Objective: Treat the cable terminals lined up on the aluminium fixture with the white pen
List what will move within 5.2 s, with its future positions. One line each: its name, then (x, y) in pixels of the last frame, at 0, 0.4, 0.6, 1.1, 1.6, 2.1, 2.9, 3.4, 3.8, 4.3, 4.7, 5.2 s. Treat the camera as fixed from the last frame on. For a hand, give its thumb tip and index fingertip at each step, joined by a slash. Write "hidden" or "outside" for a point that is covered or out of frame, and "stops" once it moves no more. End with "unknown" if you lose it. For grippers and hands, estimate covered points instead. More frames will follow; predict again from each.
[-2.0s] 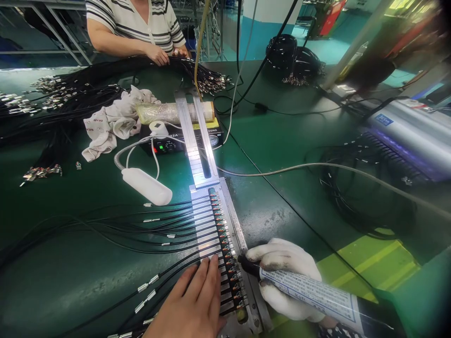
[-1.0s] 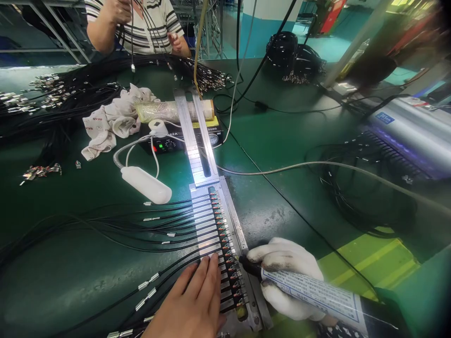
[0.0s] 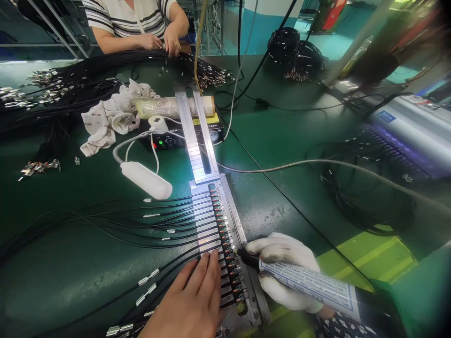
white glue dispenser pen with black tip: (309, 284) (320, 304) (314, 302) (316, 303) (317, 304) (316, 302) (324, 317) (320, 314) (324, 318) (323, 316) (321, 312) (331, 334)
left hand: (231, 307)/(223, 270) (228, 318)/(226, 279) (232, 316)/(226, 278) (232, 318)/(227, 279) (231, 318)/(226, 278) (230, 319)/(226, 278) (229, 325)/(225, 288) (231, 318)/(225, 286) (233, 322)/(225, 286) (231, 324)/(225, 289) (230, 326)/(225, 288) outside/(231, 303)
right hand: (262, 273)/(263, 265) (270, 290)/(271, 282) (266, 288)/(267, 283) (267, 292)/(267, 284) (268, 294)/(269, 287) (266, 291)/(269, 283) (272, 301)/(272, 295) (270, 297)/(271, 293) (273, 300)/(274, 296) (272, 302)/(274, 295) (270, 297)/(270, 289) (275, 313)/(275, 307)

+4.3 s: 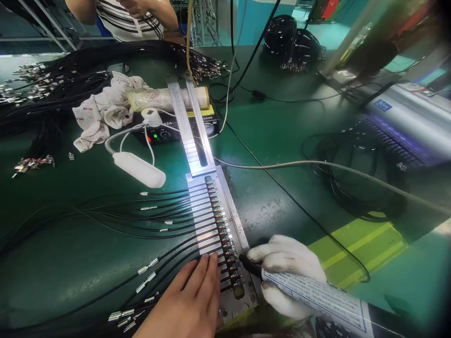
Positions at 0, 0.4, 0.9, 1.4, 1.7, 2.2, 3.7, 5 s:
white glue dispenser pen with black tip: (314, 293) (311, 290) (321, 309) (321, 309) (323, 312) (322, 311) (331, 323) (331, 329)
left hand: (228, 306)/(222, 275) (227, 308)/(223, 274) (236, 325)/(228, 287) (229, 321)/(230, 287) (229, 323)/(228, 287) (228, 318)/(229, 288) (229, 337)/(229, 298) outside/(229, 295)
right hand: (266, 283)/(268, 277) (264, 279)/(264, 271) (269, 293)/(269, 287) (271, 293)/(269, 289) (272, 297)/(271, 293) (271, 296)/(270, 291) (276, 298)/(276, 296) (277, 310)/(277, 307)

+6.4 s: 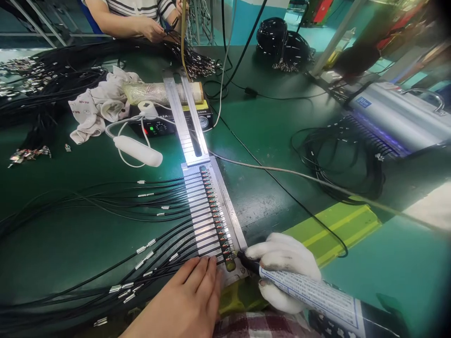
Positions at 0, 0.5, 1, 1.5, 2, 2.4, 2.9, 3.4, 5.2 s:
white glue dispenser pen with black tip: (309, 291) (308, 290) (309, 292) (305, 284) (315, 303) (313, 301) (315, 304) (315, 304) (270, 108)
left hand: (217, 308)/(224, 277) (215, 303)/(224, 274) (215, 300)/(224, 275) (219, 302)/(223, 274) (221, 313)/(228, 281) (222, 313)/(229, 283) (221, 311)/(226, 283) (220, 311)/(226, 285) (118, 101)/(131, 128)
right hand: (265, 280)/(264, 276) (263, 279)/(262, 274) (264, 281)/(265, 278) (262, 275)/(262, 270) (266, 292)/(268, 287) (265, 288)/(266, 284) (267, 295)/(269, 291) (266, 294)/(268, 287) (264, 91)/(255, 104)

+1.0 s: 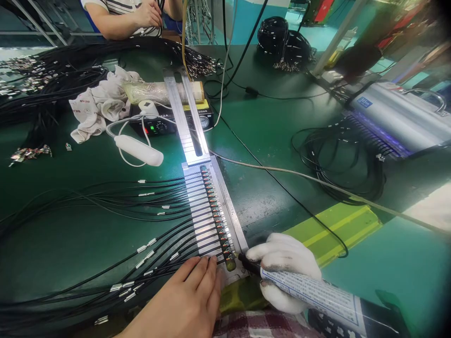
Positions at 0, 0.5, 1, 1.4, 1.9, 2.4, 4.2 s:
white glue dispenser pen with black tip: (309, 291) (306, 283) (316, 302) (313, 300) (315, 304) (316, 303) (271, 107)
left hand: (216, 298)/(225, 274) (219, 301)/(223, 273) (221, 311)/(228, 280) (223, 311)/(229, 282) (222, 310)/(226, 282) (220, 309)/(226, 284) (119, 99)/(131, 127)
right hand: (265, 280)/(265, 277) (262, 274)/(263, 269) (267, 291)/(269, 286) (265, 287)/(267, 283) (267, 294)/(270, 290) (266, 293)/(268, 286) (266, 90)/(256, 103)

